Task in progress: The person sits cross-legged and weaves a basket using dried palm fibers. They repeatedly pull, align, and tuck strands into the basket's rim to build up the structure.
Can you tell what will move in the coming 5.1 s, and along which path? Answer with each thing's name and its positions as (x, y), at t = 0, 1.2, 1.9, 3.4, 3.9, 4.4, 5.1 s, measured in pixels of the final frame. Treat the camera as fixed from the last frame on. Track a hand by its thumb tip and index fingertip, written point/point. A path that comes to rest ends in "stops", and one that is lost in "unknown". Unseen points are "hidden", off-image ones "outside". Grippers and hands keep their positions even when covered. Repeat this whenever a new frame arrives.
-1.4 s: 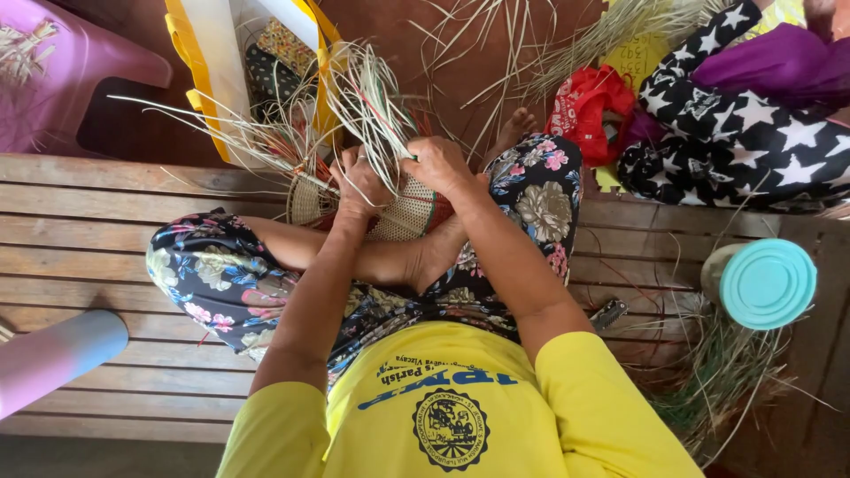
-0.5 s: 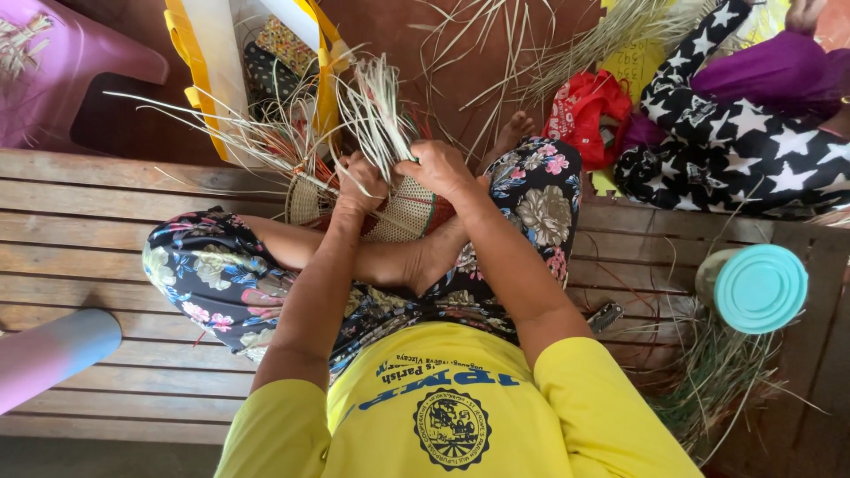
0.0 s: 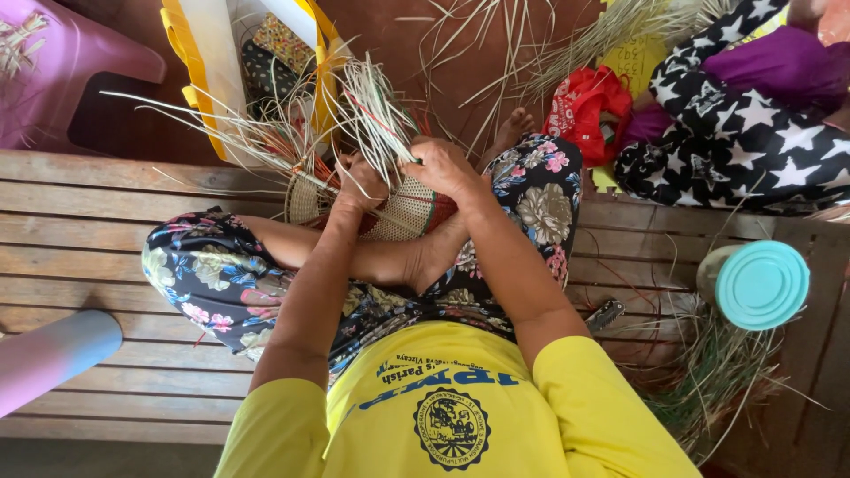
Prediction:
right hand: (401, 174)/(417, 175) (403, 169)/(420, 171) (410, 190)/(419, 187) (405, 187)/(422, 182) (403, 173)/(422, 172) (413, 180)/(426, 175) (414, 182)/(427, 179)

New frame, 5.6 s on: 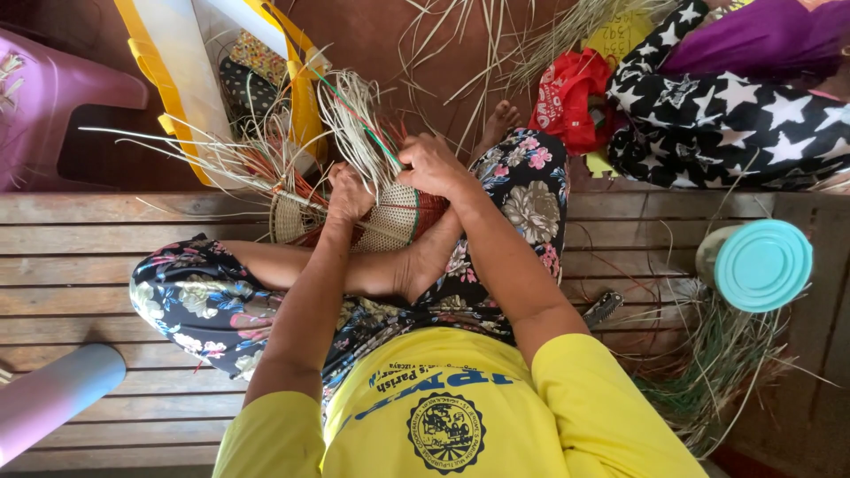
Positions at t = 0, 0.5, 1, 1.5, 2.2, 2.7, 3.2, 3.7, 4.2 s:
left hand: (374, 178)/(370, 185) (390, 184)/(382, 189) (390, 175)/(383, 187) (385, 178)/(375, 193) (399, 181)/(389, 192) (387, 177)/(379, 190) (400, 185)/(391, 191) (391, 183)/(380, 189) (406, 185)/(392, 189)

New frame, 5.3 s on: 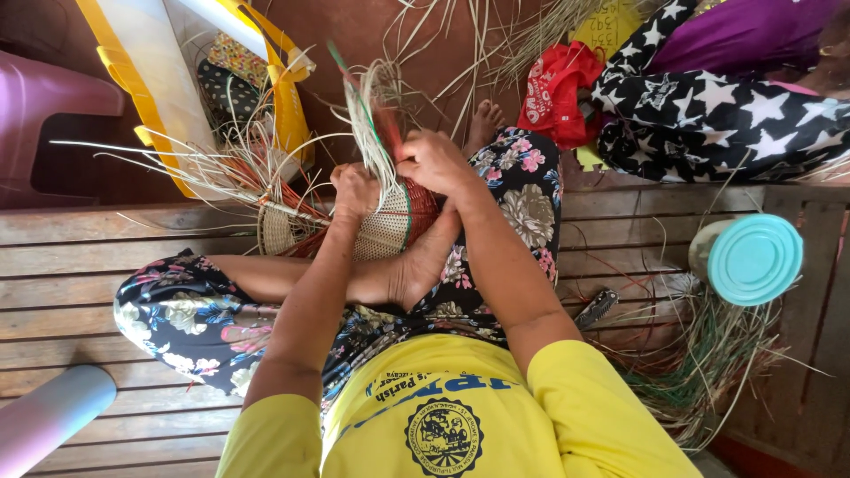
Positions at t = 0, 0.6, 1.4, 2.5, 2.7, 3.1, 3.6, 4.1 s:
left hand: (380, 184)/(374, 191) (382, 177)/(373, 185) (338, 162)/(353, 177) (381, 179)/(377, 182) (375, 178)/(370, 184) (378, 181)/(371, 187) (377, 180)/(372, 187) (385, 184)/(381, 187)
right hand: (394, 168)/(400, 167) (402, 191)/(409, 183) (400, 169)/(402, 168) (399, 173)/(404, 172) (401, 185)/(409, 182) (391, 166)/(397, 167) (399, 174)/(398, 167) (400, 173)/(402, 167)

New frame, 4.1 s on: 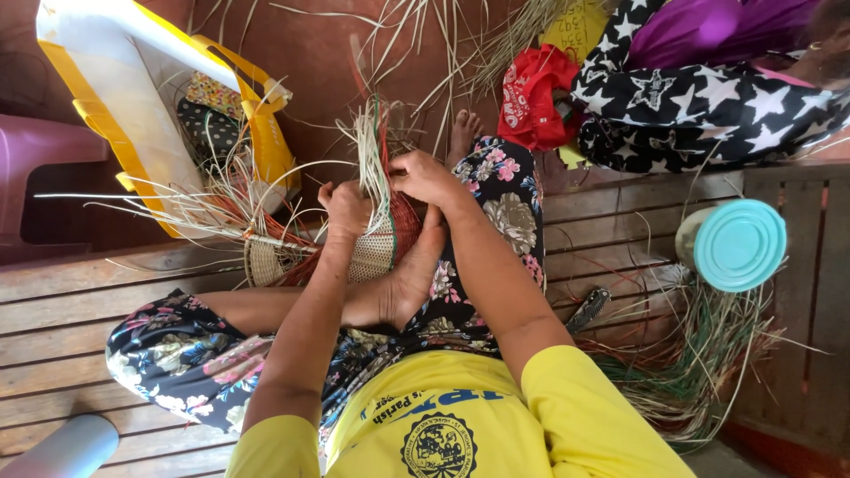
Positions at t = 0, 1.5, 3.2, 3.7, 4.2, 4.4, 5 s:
partly woven palm-fiber basket: (372, 244) (365, 252) (329, 264) (336, 261) (318, 273) (327, 277) (336, 258)
left hand: (372, 198)/(368, 201) (370, 198)/(368, 196) (244, 82)/(254, 70) (257, 49)/(259, 49) (340, 59)/(332, 46) (414, 170)/(415, 168) (150, 29)/(155, 52)
right hand: (383, 186)/(384, 179) (345, 214)/(356, 208) (439, 304)/(426, 299) (459, 314)/(447, 302) (459, 277)/(448, 282) (435, 254)/(418, 246) (497, 333)/(481, 329)

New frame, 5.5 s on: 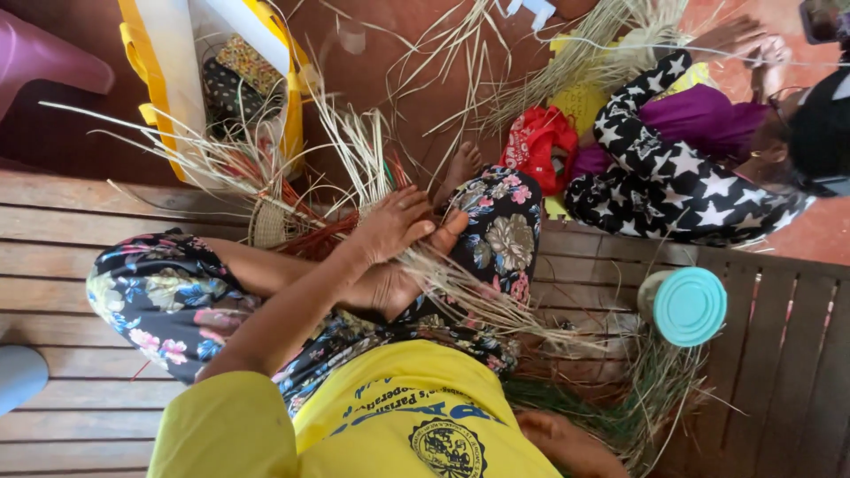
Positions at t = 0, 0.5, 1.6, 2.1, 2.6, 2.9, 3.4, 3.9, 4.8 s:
partly woven palm-fiber basket: (356, 232) (359, 214) (351, 210) (364, 204) (364, 199) (360, 200) (359, 189) (364, 186) (362, 195)
left hand: (433, 223)/(436, 199) (417, 251)/(430, 223) (355, 173)/(337, 174) (356, 133)/(344, 147) outside (298, 82)/(280, 56) (416, 203)/(419, 192) (426, 209)/(427, 180) (412, 127)/(377, 146)
right hand: (523, 414)/(503, 421) (417, 164)/(416, 164) (390, 163)/(390, 161) (399, 161)/(397, 161) (404, 159)/(395, 144) (409, 164)/(392, 152) (458, 60)/(452, 53) (392, 143)/(397, 134) (394, 147)/(397, 156)

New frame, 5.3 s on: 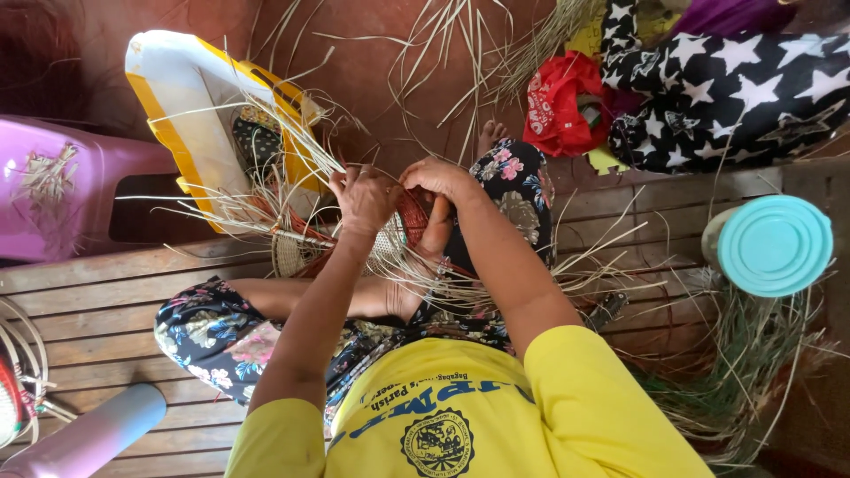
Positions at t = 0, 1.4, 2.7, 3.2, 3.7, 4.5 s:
left hand: (397, 186)/(388, 187) (398, 186)/(394, 187) (397, 187)/(390, 190) (415, 161)/(420, 149) (405, 158)/(381, 180) (344, 181)/(356, 177)

